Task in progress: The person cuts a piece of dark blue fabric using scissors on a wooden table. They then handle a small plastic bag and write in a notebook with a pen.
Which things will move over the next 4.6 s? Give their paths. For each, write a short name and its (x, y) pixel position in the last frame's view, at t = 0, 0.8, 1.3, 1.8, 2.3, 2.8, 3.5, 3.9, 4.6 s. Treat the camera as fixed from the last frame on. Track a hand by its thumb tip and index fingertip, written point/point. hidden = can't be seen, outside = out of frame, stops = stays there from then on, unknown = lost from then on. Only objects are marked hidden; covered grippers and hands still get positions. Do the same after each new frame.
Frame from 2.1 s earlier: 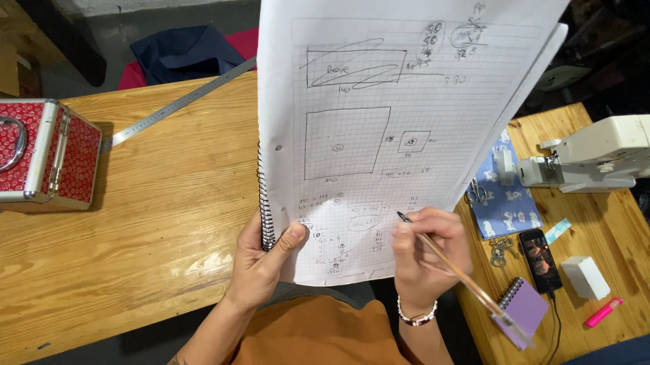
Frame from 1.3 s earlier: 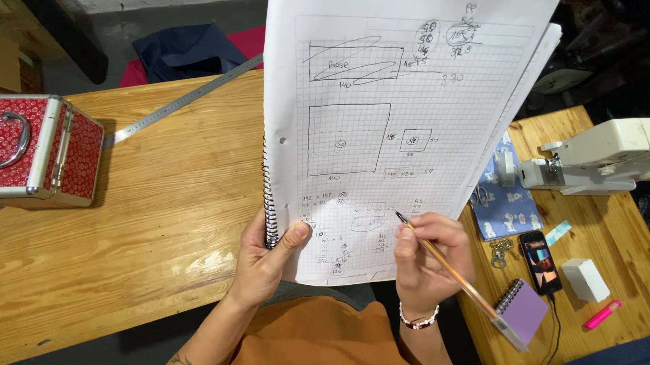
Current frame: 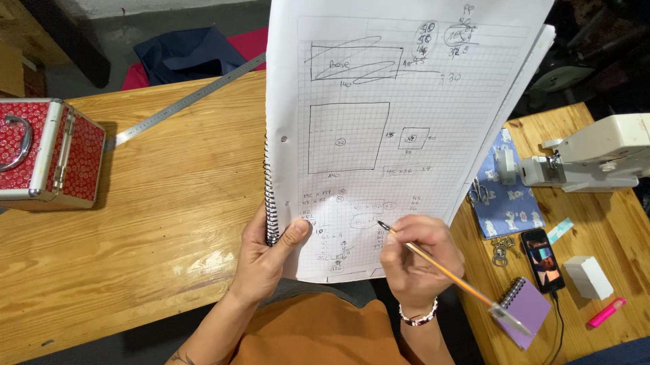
white spiral graph-paper notebook: (380, 129) (374, 126) (377, 133) (381, 134) (381, 134) (384, 136) (388, 141) (386, 141) (381, 133)
orange ballpoint pen: (454, 278) (446, 284) (441, 286) (439, 278) (436, 275) (439, 280) (445, 287) (444, 284) (427, 283)
left hand: (302, 223)/(302, 203) (302, 221)/(302, 205) (302, 226)/(302, 208) (304, 227)/(299, 222) (304, 227)/(304, 211) (305, 227)/(296, 235) (305, 231)/(298, 235) (304, 231)/(296, 236) (302, 226)/(291, 232)
right hand: (391, 235)/(398, 237) (380, 234)/(387, 239) (370, 235)/(378, 240) (373, 234)/(384, 239) (372, 234)/(380, 239) (379, 233)/(386, 238) (383, 236)/(392, 239) (382, 237)/(391, 240) (364, 235)/(373, 242)

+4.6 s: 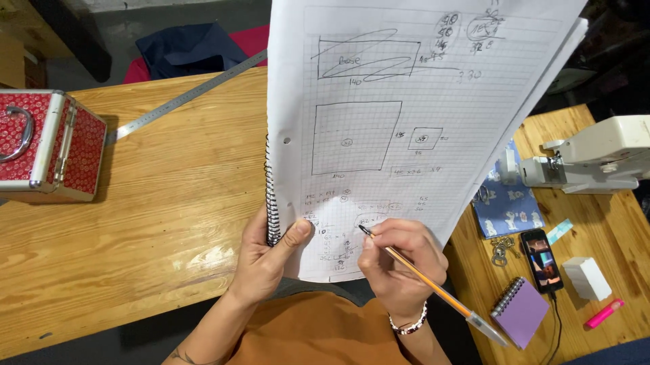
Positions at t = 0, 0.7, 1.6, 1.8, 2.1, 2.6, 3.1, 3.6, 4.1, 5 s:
white spiral graph-paper notebook: (388, 129) (390, 129) (387, 131) (386, 130) (384, 131) (391, 135) (390, 135) (393, 139) (391, 135) (434, 188)
orange ballpoint pen: (433, 285) (433, 287) (447, 286) (444, 282) (448, 284) (445, 284) (446, 285) (451, 282) (460, 282) (468, 273)
left hand: (304, 223)/(294, 229) (304, 223)/(298, 226) (304, 225)/(298, 228) (303, 225)/(296, 229) (303, 225)/(293, 231) (304, 227)/(293, 234) (304, 226)/(293, 233) (304, 229)/(297, 231) (305, 226)/(293, 231) (398, 206)/(390, 185)
right hand: (368, 235)/(377, 241) (367, 235)/(377, 241) (386, 232)/(396, 236) (385, 229)/(397, 232) (385, 232)/(396, 235) (390, 229)/(399, 235) (388, 232)/(397, 236) (394, 230)/(402, 235) (398, 233)/(410, 236) (474, 243)/(477, 235)

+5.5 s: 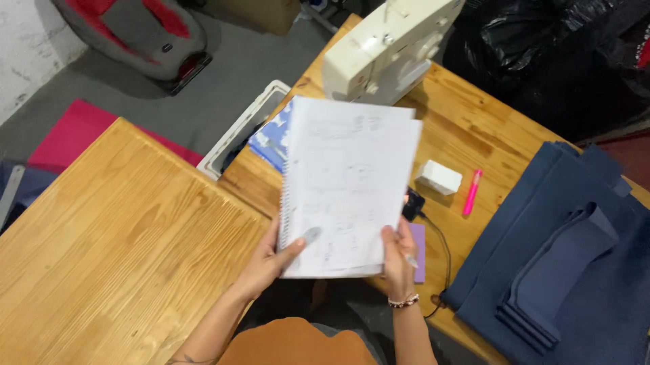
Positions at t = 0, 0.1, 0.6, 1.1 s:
white spiral graph-paper notebook: (345, 189) (400, 158) (476, 100) (447, 116)
orange ballpoint pen: (409, 259) (444, 246) (451, 181) (455, 136)
left hand: (301, 240)/(288, 205) (326, 233)/(315, 196) (321, 230)/(325, 223) (322, 227)/(325, 221)
right hand: (384, 228)/(388, 211) (425, 211)/(433, 198) (498, 132)/(501, 123) (465, 139)/(454, 135)

